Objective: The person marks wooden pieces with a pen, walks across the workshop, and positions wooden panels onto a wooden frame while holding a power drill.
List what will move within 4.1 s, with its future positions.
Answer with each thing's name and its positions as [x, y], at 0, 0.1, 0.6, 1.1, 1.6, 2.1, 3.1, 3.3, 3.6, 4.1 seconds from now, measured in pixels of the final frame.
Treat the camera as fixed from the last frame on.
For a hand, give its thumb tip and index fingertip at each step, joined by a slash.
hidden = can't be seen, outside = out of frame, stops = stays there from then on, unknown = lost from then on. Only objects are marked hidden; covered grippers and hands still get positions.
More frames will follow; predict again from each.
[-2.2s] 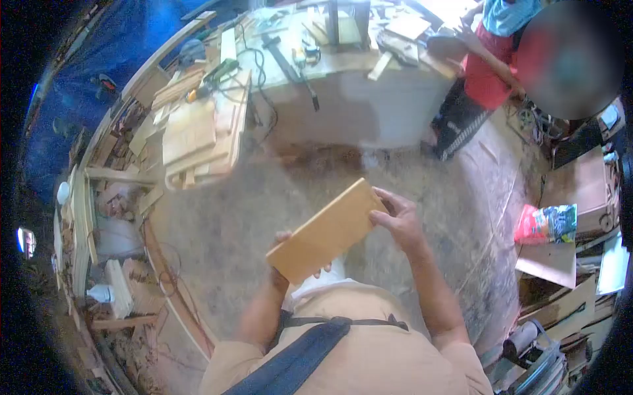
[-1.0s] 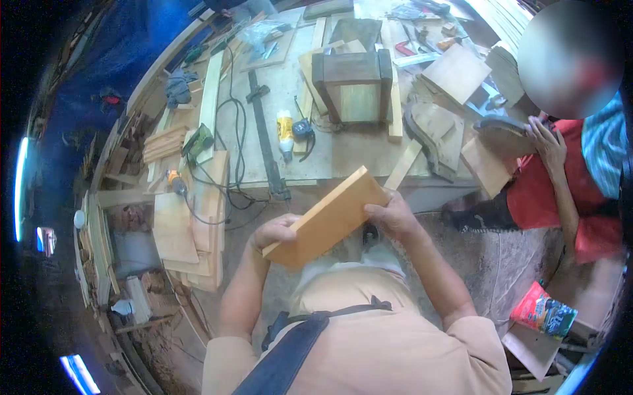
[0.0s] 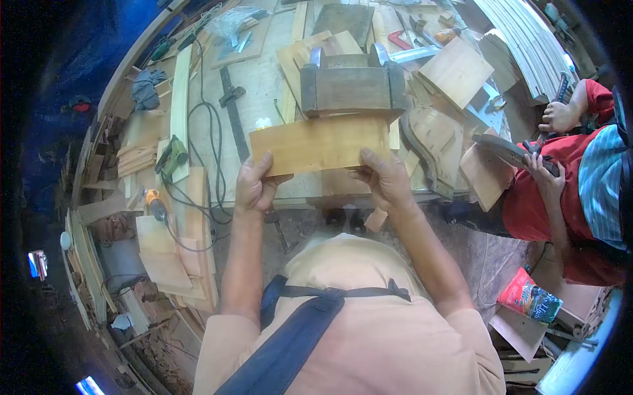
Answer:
light wooden board: [319, 145] [323, 143] [324, 146] [322, 173] [356, 183] stops
left hand: [265, 151]/[278, 143] [267, 148]/[279, 139] [269, 154]/[280, 142] [278, 180]/[293, 169] [320, 189]/[318, 183] [318, 256]/[316, 255] [303, 284]/[303, 285] [310, 279]/[313, 282] [308, 280]/[313, 283] [304, 282]/[309, 285]
right hand: [367, 150]/[362, 142] [369, 150]/[364, 143] [363, 160]/[376, 134] [344, 201]/[373, 160] [386, 186]/[395, 180] [401, 213]/[405, 207] [401, 252]/[403, 246] [402, 231]/[401, 222] [398, 212]/[395, 197] [404, 193]/[402, 178]

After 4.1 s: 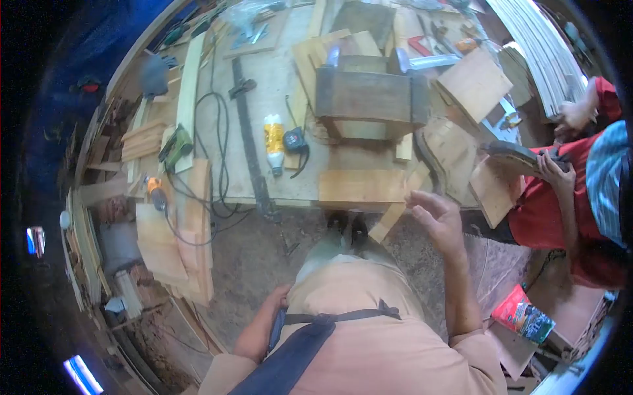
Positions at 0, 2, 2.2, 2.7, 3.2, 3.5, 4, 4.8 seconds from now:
dark pen: hidden [249, 227] [252, 220] [241, 233] [215, 266] [179, 319] [233, 278] [319, 201]
black-framed eyeglasses: hidden [488, 140] [446, 193] [387, 280] [365, 391] outside hidden hidden
left hand: [301, 284]/[306, 287] [202, 195]/[221, 199] [215, 171]/[236, 180] [247, 332]/[235, 230] outside outside outside [283, 141]/[292, 134]
right hand: [413, 210]/[412, 193] [541, 155]/[538, 145] [508, 199]/[503, 185] [502, 291]/[509, 246] [487, 383]/[526, 357] outside/[525, 376] outside/[543, 369] [339, 225]/[336, 208]

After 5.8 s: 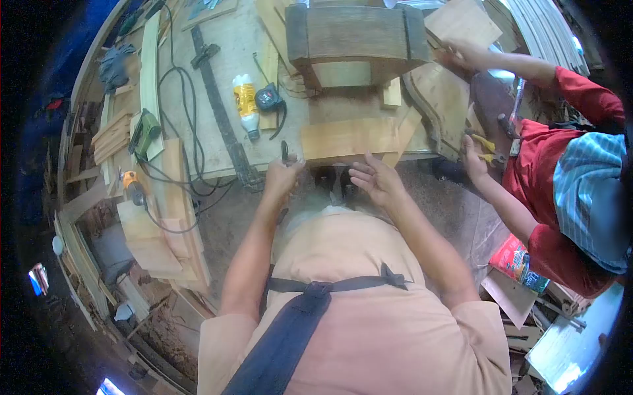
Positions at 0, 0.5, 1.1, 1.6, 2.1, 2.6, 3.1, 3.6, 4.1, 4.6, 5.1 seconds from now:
light wooden board: [349, 139] [346, 137] [336, 153] [365, 128] [408, 107] [400, 99] [413, 99] [418, 99] [433, 100] stops
dark pen: [285, 153] [284, 150] [267, 158] [262, 143] [298, 101] [283, 102] [280, 103] [276, 111] [344, 85] [342, 80] [340, 78]
left hand: [303, 160]/[299, 161] [303, 153]/[302, 154] [290, 165]/[290, 153] [301, 148]/[306, 128] [342, 107]/[344, 102] [327, 102]/[328, 99] [320, 104]/[322, 106] [229, 83]/[311, 79] [387, 68]/[387, 64] stops
right hand: [370, 152]/[363, 158] [367, 140]/[361, 141] [369, 171]/[365, 150] [401, 160]/[391, 134] [416, 127]/[413, 107] [403, 112]/[402, 91] stops

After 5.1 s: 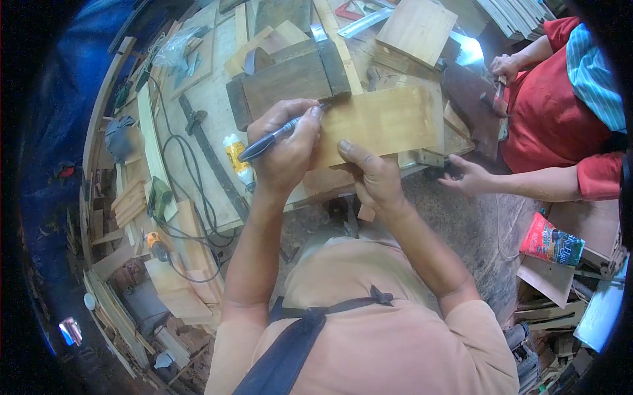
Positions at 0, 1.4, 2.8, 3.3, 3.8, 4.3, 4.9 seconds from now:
light wooden board: [358, 126] [346, 192] [261, 313] [248, 326] [250, 358] outside outside
dark pen: [278, 135] [260, 249] [241, 357] [235, 385] [284, 390] outside outside
left hand: [314, 110]/[315, 106] [275, 227]/[273, 219] [234, 341]/[231, 341] [229, 379]/[225, 372] [269, 383]/[267, 373] outside outside
right hand: [347, 143]/[348, 124] [352, 207]/[349, 188] [270, 330]/[258, 309] [257, 338]/[247, 322] [255, 362]/[244, 350] [273, 392]/[261, 388] outside

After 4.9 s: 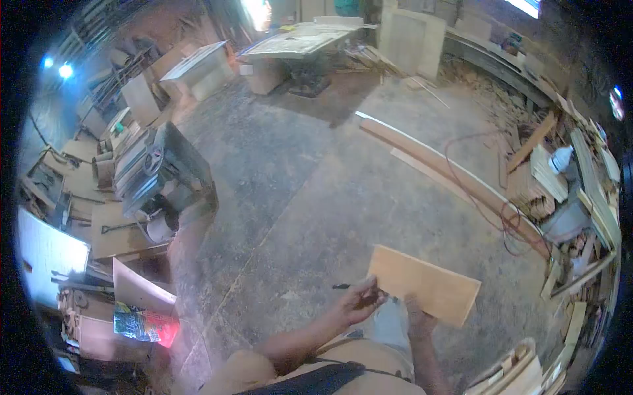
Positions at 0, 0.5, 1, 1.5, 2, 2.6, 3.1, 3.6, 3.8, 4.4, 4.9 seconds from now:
light wooden board: [423, 285] [364, 173] [339, 95] [312, 66] [299, 56] [297, 43] [303, 37] stops
dark pen: [343, 286] [334, 188] [313, 108] [302, 69] [293, 57] [295, 44] [301, 38] stops
left hand: [372, 277]/[376, 281] [347, 174]/[360, 180] [324, 101]/[338, 100] [311, 64]/[311, 69] [300, 55]/[291, 58] [300, 44]/[294, 42] [302, 38]/[301, 37] stops
right hand: [410, 296]/[423, 285] [367, 180]/[364, 165] [344, 93]/[339, 84] [349, 90]/[348, 82] [346, 57]/[345, 55] [336, 46]/[338, 47] [330, 38]/[331, 38] [317, 33]/[317, 30] stops

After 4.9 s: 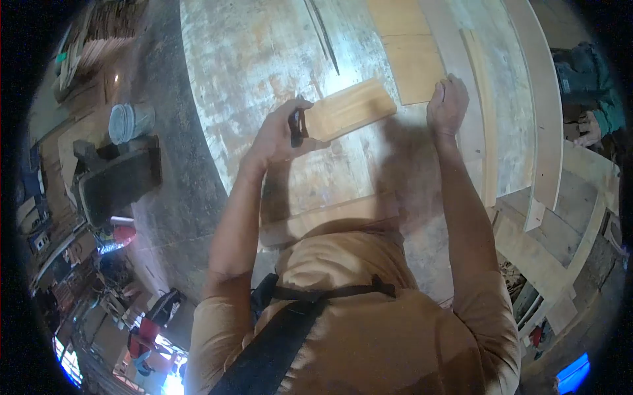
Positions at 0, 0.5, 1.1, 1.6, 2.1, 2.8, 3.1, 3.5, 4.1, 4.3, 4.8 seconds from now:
light wooden board: [340, 115] [317, 158] [308, 153] [307, 155] [307, 155] [308, 154] [307, 154] [314, 153] [320, 158] [322, 171] [333, 175]
dark pen: [296, 126] [276, 160] [287, 192] [292, 198] [292, 198] [291, 196] [292, 195] [263, 184] [290, 175] [288, 188] [290, 193]
left hand: [322, 145]/[310, 109] [301, 168]/[290, 137] [305, 168]/[304, 165] [307, 174]/[308, 170] [306, 175]/[307, 172] [306, 173]/[307, 169] [308, 173]/[308, 170] [287, 159]/[280, 148] [304, 184]/[303, 158] [301, 186]/[304, 168] [298, 183]/[305, 173]
right hand: [438, 85]/[445, 77] [348, 160]/[335, 146] [345, 149]/[336, 137] [355, 155]/[335, 142] [355, 158]/[334, 144] [350, 155]/[337, 144] [347, 155]/[335, 144] [347, 153]/[335, 143] [346, 168]/[336, 151] [347, 167]/[344, 145] [438, 88]/[444, 81]

